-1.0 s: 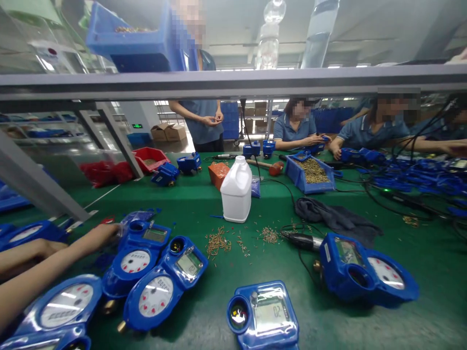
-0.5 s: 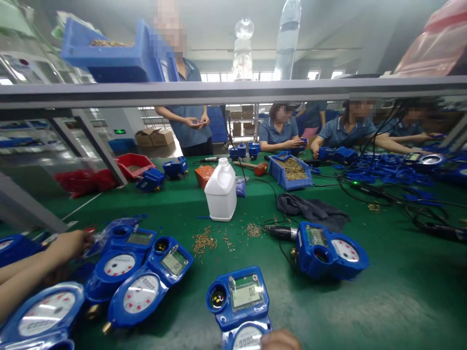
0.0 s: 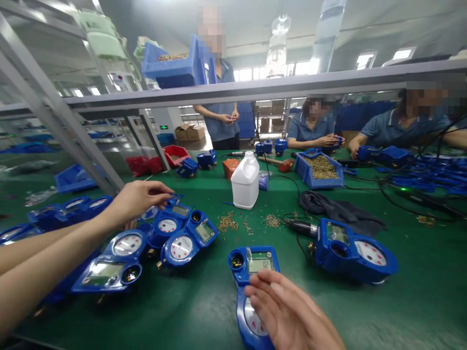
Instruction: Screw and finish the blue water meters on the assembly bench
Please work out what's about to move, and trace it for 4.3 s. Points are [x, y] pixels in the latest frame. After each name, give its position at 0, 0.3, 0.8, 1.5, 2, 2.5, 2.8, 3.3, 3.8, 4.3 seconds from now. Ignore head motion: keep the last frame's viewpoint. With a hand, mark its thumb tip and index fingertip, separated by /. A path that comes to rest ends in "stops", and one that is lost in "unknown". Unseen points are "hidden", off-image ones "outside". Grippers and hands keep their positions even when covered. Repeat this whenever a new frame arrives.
blue water meter: [254, 287] [254, 287] [254, 287] [254, 287] [254, 287] [261, 289] [262, 289] [262, 294] stops
small blue plugs: hidden hidden hidden hidden [321, 346] hidden hidden hidden [304, 338] [295, 348]
left hand: [172, 198]/[172, 196] [269, 329]/[281, 334] outside outside [282, 300]/[284, 295] [276, 317]/[288, 298] [271, 313]/[282, 294] [257, 315]/[269, 294] [285, 325]/[301, 318] [245, 316]/[248, 312]

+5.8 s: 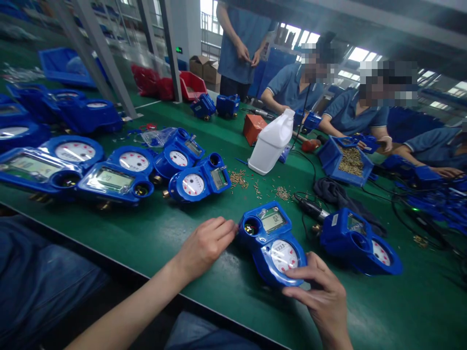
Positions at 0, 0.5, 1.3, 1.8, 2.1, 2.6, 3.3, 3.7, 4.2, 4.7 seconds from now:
blue water meter: [274, 243] [275, 244] [278, 243] [283, 249] [286, 261] [288, 257] [285, 259] stops
left hand: [232, 235]/[238, 235] [236, 221]/[240, 230] [236, 204]/[234, 193] [240, 197]/[237, 189] [244, 196]/[241, 188] [225, 228]/[231, 221] [231, 228]/[231, 231] [242, 242]/[242, 248] [243, 245]/[241, 246] [242, 246]/[240, 238]
right hand: [282, 287]/[287, 273] [283, 286]/[287, 272] [283, 283]/[288, 277] [294, 287]/[294, 284] [335, 300]/[327, 304] [311, 281]/[302, 283] [311, 260]/[304, 259] stops

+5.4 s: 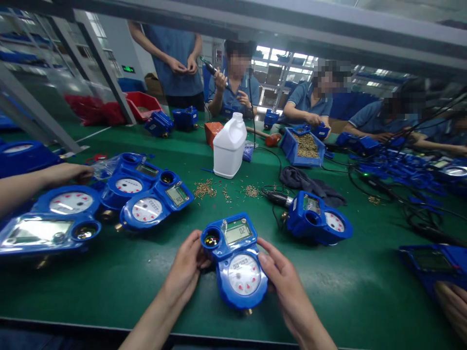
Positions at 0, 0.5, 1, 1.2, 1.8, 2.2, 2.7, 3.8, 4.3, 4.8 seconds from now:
blue water meter: [238, 259] [214, 258] [215, 255] [215, 252] [219, 253] [219, 253] [219, 253] [219, 251] [217, 253] [213, 251]
left hand: [208, 233]/[207, 244] [196, 229]/[196, 224] [207, 282]/[209, 259] [197, 278]/[205, 254] [198, 299]/[210, 280] [269, 302]/[285, 291] [265, 314]/[276, 314] [249, 276]/[258, 262] [245, 284]/[253, 264] [196, 247]/[192, 228]
right hand: [261, 251]/[255, 239] [260, 269]/[259, 276] [263, 266]/[255, 269] [264, 268]/[254, 282] [266, 276]/[262, 286] [279, 279]/[271, 295] [276, 296]/[270, 310] [258, 258]/[252, 270] [257, 259]/[254, 272] [253, 262]/[250, 270]

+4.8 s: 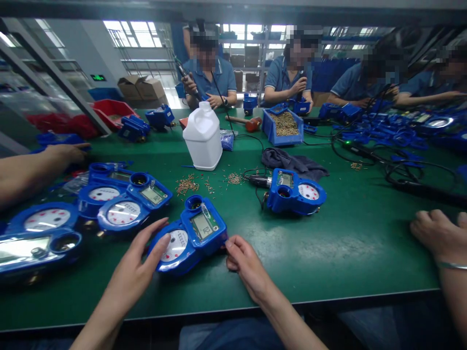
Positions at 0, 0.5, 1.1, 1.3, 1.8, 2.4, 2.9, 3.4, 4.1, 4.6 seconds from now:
blue water meter: [188, 238] [191, 239] [190, 239] [190, 239] [191, 239] [189, 239] [193, 239] [200, 247] [200, 246] [188, 254]
left hand: [167, 237]/[166, 221] [167, 236]/[171, 224] [168, 235]/[171, 225] [168, 236]/[171, 224] [167, 236]/[171, 225] [167, 235]/[171, 225] [166, 237]/[172, 226] [175, 254]/[174, 244] [173, 253]/[174, 244] [155, 267]/[157, 254]
right hand: [227, 241]/[228, 249] [227, 241]/[230, 248] [226, 241]/[230, 248] [226, 241]/[230, 248] [226, 242]/[230, 248] [226, 243]/[227, 249] [227, 242]/[229, 248] [232, 233]/[230, 243] [231, 229]/[232, 241] [216, 232]/[216, 242]

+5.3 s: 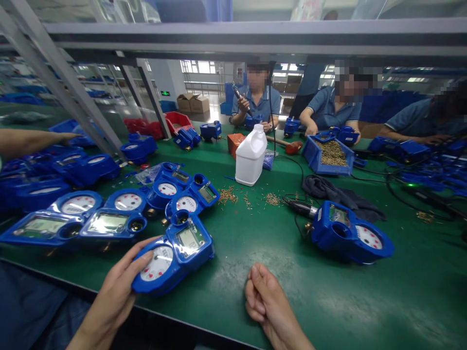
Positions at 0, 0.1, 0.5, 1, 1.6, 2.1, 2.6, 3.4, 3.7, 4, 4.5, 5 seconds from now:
blue water meter: [175, 254] [179, 245] [185, 236] stops
blue water meter: [351, 235] [351, 235] [351, 235] [351, 235] [351, 235] [351, 238] [344, 285] [295, 283] [294, 283] [287, 274] stops
left hand: [156, 247]/[159, 237] [163, 236]/[166, 227] [170, 223]/[174, 219] [187, 247]/[187, 231] [280, 298]/[290, 295] [257, 267]/[253, 266] [254, 265]/[252, 262] [250, 258]/[252, 253] [250, 257]/[252, 258] [247, 262]/[251, 261] [262, 276]/[270, 276] [262, 302]/[279, 278]
right hand: [253, 265]/[251, 278] [253, 267]/[250, 279] [264, 274]/[256, 270] [281, 273]/[273, 281] [321, 279]/[310, 275] [367, 231]/[356, 230] [372, 293]/[359, 269] [316, 282]/[311, 259] [313, 279]/[310, 251] [307, 272]/[304, 243] stops

